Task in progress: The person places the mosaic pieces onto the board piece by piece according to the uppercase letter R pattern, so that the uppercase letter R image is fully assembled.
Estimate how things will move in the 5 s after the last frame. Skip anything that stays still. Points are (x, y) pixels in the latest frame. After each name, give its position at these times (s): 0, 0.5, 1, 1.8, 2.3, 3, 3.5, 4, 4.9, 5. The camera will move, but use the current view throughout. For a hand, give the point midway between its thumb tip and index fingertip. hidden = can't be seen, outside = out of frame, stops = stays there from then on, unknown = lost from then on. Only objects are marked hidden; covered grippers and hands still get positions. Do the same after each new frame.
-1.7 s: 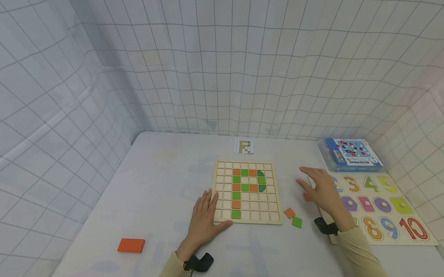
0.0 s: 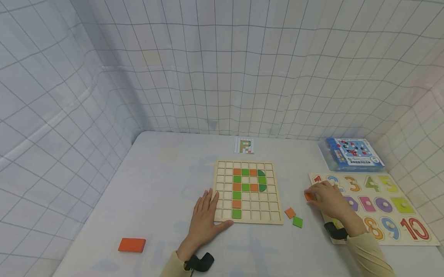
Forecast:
orange square mosaic tile: (309, 197) (308, 197) (306, 196) (288, 191) (261, 190) (247, 195) stops
right hand: (299, 198) (299, 197) (296, 198) (279, 193) (252, 190) (239, 194) (239, 194) (239, 196) (244, 194) (251, 190)

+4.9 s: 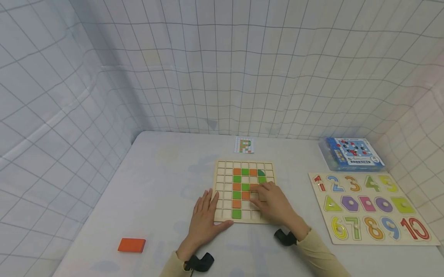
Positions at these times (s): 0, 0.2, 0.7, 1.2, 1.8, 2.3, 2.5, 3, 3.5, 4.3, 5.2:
green square mosaic tile: (298, 222) (298, 222) (298, 222) (298, 222) (298, 222) (298, 219) (300, 219) (303, 220) (302, 220) (268, 203) (256, 204)
right hand: (244, 194) (251, 190) (274, 193) (284, 205) (285, 217) (287, 220) (288, 220) (289, 221) (290, 221) (263, 204) (249, 203)

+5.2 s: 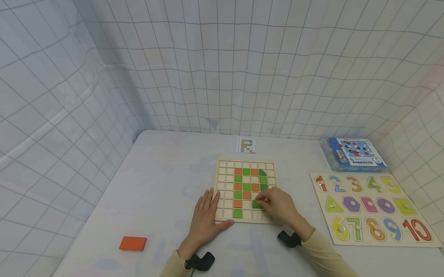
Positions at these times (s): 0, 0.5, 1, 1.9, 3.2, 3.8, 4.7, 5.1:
right hand: (250, 203) (250, 203) (250, 204) (257, 200) (279, 212) (282, 215) (286, 218) (281, 216)

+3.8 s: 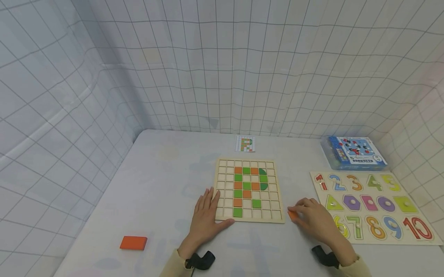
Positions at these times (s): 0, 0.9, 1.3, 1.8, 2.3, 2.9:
orange square mosaic tile: (293, 215) (296, 216) (288, 214) (273, 212) (269, 212) hidden
right hand: (282, 214) (286, 217) (281, 215) (264, 213) (259, 214) unknown

